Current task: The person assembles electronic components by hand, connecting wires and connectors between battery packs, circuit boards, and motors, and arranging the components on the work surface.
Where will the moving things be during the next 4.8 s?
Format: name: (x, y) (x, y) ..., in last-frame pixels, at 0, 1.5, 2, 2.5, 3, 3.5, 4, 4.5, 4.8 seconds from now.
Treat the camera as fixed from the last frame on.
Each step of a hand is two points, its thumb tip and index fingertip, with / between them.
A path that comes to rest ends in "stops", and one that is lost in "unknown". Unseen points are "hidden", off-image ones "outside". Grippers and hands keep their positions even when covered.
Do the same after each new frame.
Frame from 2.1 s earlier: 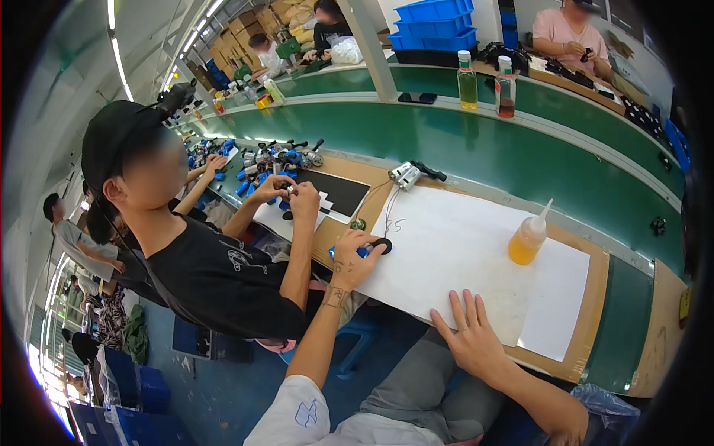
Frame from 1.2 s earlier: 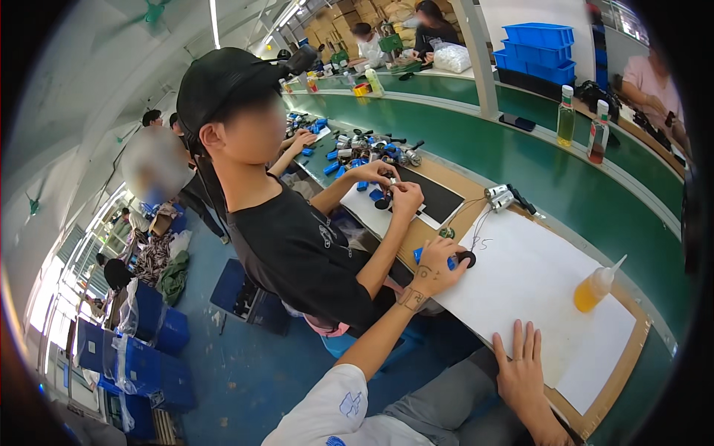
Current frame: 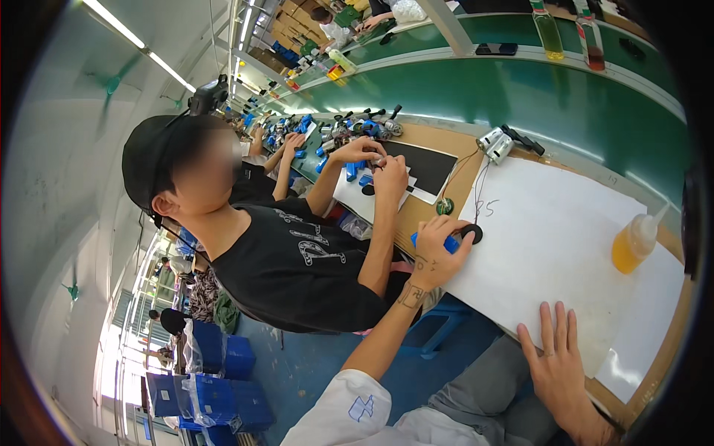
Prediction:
silver motor with black crank arm: (392, 127) (392, 127) (392, 127) (392, 127) (394, 128) (391, 91) (551, 118) (568, 132) (552, 131)
blue battery pack: hidden hidden hidden hidden hidden (373, 153) (566, 206) (562, 202) (562, 202)

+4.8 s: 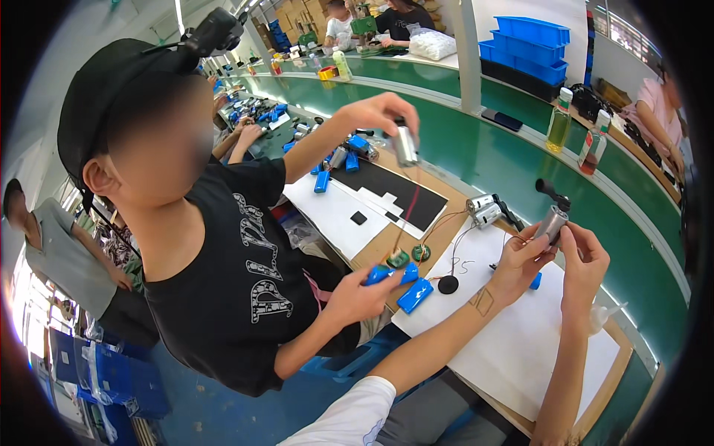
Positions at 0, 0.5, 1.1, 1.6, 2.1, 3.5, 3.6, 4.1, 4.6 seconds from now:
silver motor with black crank arm: (552, 223) (553, 231) (547, 227) (552, 231) (557, 236) (551, 240) (551, 241) (552, 237) (551, 244)
small black foam pad: (561, 239) (558, 241) (544, 234) (555, 239) (552, 244) hidden hidden hidden hidden
left hand: (544, 240)/(550, 223) (548, 237)/(550, 237) (529, 232)/(545, 223) (542, 238)/(549, 231) (539, 237)/(555, 235) (554, 254)/(537, 234) (555, 254)/(539, 235) (557, 255)/(544, 229) (554, 259)/(538, 240)
right hand: (566, 228)/(564, 224) (565, 233)/(564, 233) (549, 238)/(553, 221) (564, 233)/(564, 234) (564, 234)/(562, 240) (563, 237)/(561, 241) (563, 239)/(561, 243) (565, 240)/(563, 238) (561, 243)/(562, 247)

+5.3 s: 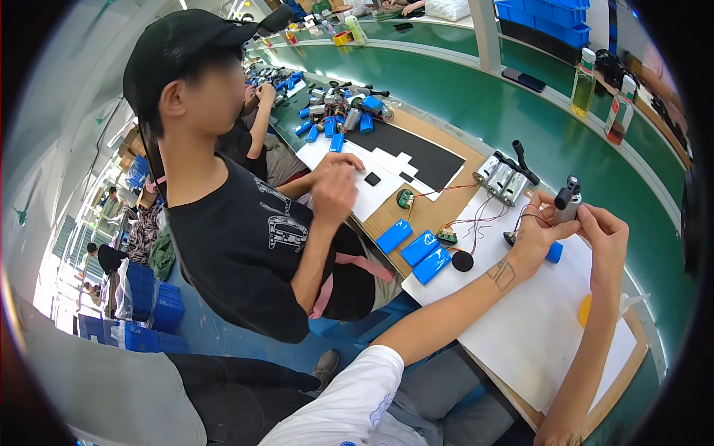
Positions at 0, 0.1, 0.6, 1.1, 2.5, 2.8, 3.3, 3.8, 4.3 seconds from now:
silver motor with black crank arm: (567, 205) (567, 206) (578, 209) (572, 205) (554, 207) (541, 202) (541, 205) (573, 234) (579, 316)
round black cap with green circuit board: (510, 239) (510, 239) (510, 239) (510, 239) (510, 239) (510, 239) (510, 239) (521, 226) (518, 258)
small black foam pad: hidden hidden hidden hidden (567, 211) (588, 208) (567, 260) (538, 311) (538, 311)
left hand: (574, 225)/(560, 201) (575, 226)/(559, 202) (582, 226)/(566, 206) (579, 222)/(564, 201) (563, 213)/(567, 204) (536, 190)/(552, 192) (544, 187)/(560, 197) (568, 210)/(585, 217) (516, 330)/(522, 304)
right hand: (583, 206)/(577, 207) (584, 207)/(578, 206) (590, 216)/(588, 218) (587, 205)/(581, 205) (573, 211)/(568, 215) (597, 202)/(586, 208) (556, 294)/(559, 293) (577, 259)/(593, 242) (557, 320)/(583, 294)

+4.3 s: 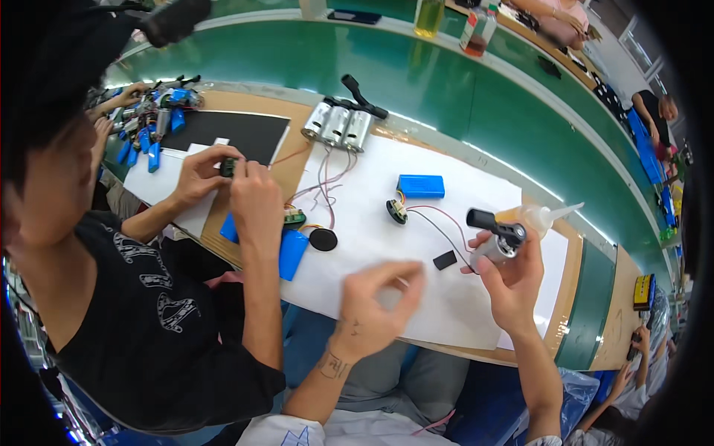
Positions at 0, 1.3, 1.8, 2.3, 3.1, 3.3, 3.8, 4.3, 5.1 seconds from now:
silver motor with black crank arm: (498, 248) (482, 263) stops
round black cap with green circuit board: (396, 211) (393, 307) (399, 305) (379, 280) (386, 268) (376, 268) (383, 266) (390, 270) (399, 304)
left hand: (429, 291)/(422, 258) (393, 314)/(393, 279) (403, 313)/(395, 285) (390, 291)/(379, 272) (397, 287)/(389, 260) (387, 288)/(379, 259) (390, 290)/(384, 260) (393, 293)/(390, 265) (397, 315)/(397, 284)
right hand: (473, 261)/(493, 224) (425, 309)/(404, 285) (424, 297)/(409, 288) (403, 284)/(401, 277) (410, 283)/(410, 280) (401, 283)/(400, 280) (402, 284)/(396, 278) (406, 283)/(403, 276) (411, 309)/(409, 309)

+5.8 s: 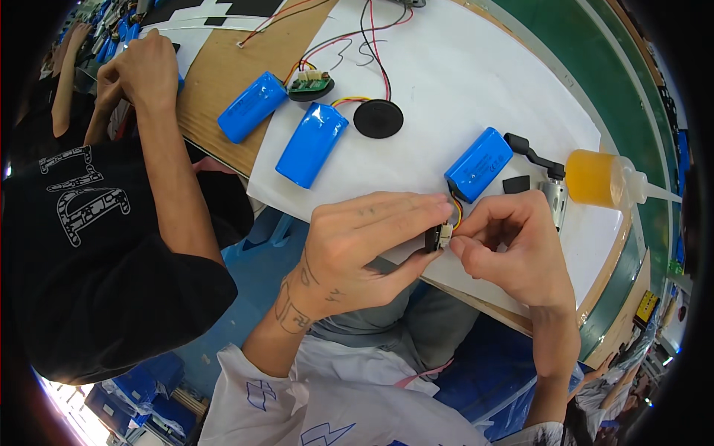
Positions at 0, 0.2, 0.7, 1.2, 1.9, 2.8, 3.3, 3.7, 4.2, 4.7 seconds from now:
blue battery pack: (479, 165) (479, 165) (479, 165) (473, 164) (468, 166) (455, 173) (448, 181) (430, 194) (456, 179) (478, 165)
round black cap with green circuit board: (437, 237) (429, 238) (422, 233) (427, 202) (431, 209) (375, 203) (373, 207) (394, 198) (423, 186) (455, 173)
left hand: (421, 249)/(446, 206) (420, 251)/(437, 203) (428, 256)/(437, 186) (436, 240)/(425, 177) (429, 241)/(438, 182) (384, 241)/(366, 177) (374, 230)/(376, 184) (356, 186)/(348, 137) (414, 208)/(407, 134) (430, 218)/(441, 205)
right hand: (458, 247)/(458, 247) (464, 254)/(464, 251) (455, 235)/(460, 218) (455, 207)/(447, 187) (460, 221)/(458, 202) (458, 230)/(444, 212) (431, 225)/(431, 210) (406, 208)/(422, 195) (477, 247)/(518, 248) (477, 328)/(491, 328)

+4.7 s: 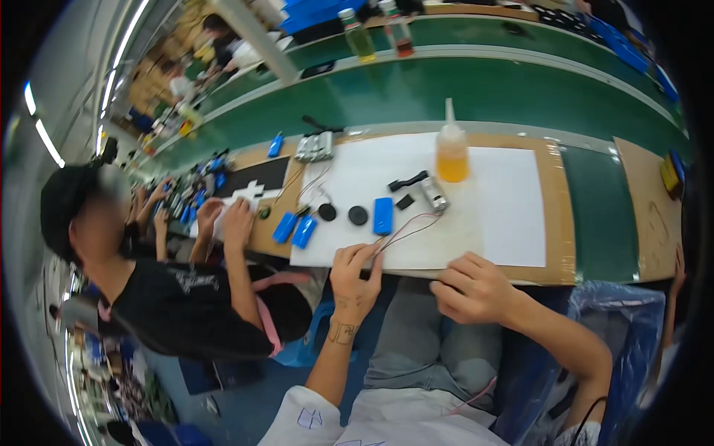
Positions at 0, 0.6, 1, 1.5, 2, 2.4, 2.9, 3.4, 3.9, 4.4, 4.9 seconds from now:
silver motor with black crank arm: (433, 194) (433, 194) (433, 194) (433, 194) (433, 194) (419, 206) (444, 222) (522, 205) stops
blue battery pack: (383, 215) (366, 220) (381, 197) (370, 157) (345, 180) (352, 159) stops
bunch of black plastic crank arms: hidden hidden hidden hidden hidden (612, 190) (612, 190) (612, 190) (584, 187) (336, 204) (198, 186)
left hand: (378, 255)/(375, 244) (344, 207)/(343, 204) (361, 184)/(360, 178) (343, 137)/(342, 134) (340, 196)/(336, 187) (415, 215)/(409, 181) (427, 240)/(430, 201) (504, 228)/(515, 190) (509, 217)/(514, 187) (337, 186)/(365, 196) (212, 195)/(200, 181)
right hand: (442, 302)/(436, 288) (430, 323)/(427, 314) (432, 322)/(435, 312) (437, 310)/(441, 305) (436, 322)/(444, 315) (421, 322)/(427, 311) (416, 321)/(422, 310) (560, 193)/(569, 173) (581, 198)/(591, 188) (496, 263)/(485, 247) (492, 265)/(476, 251)

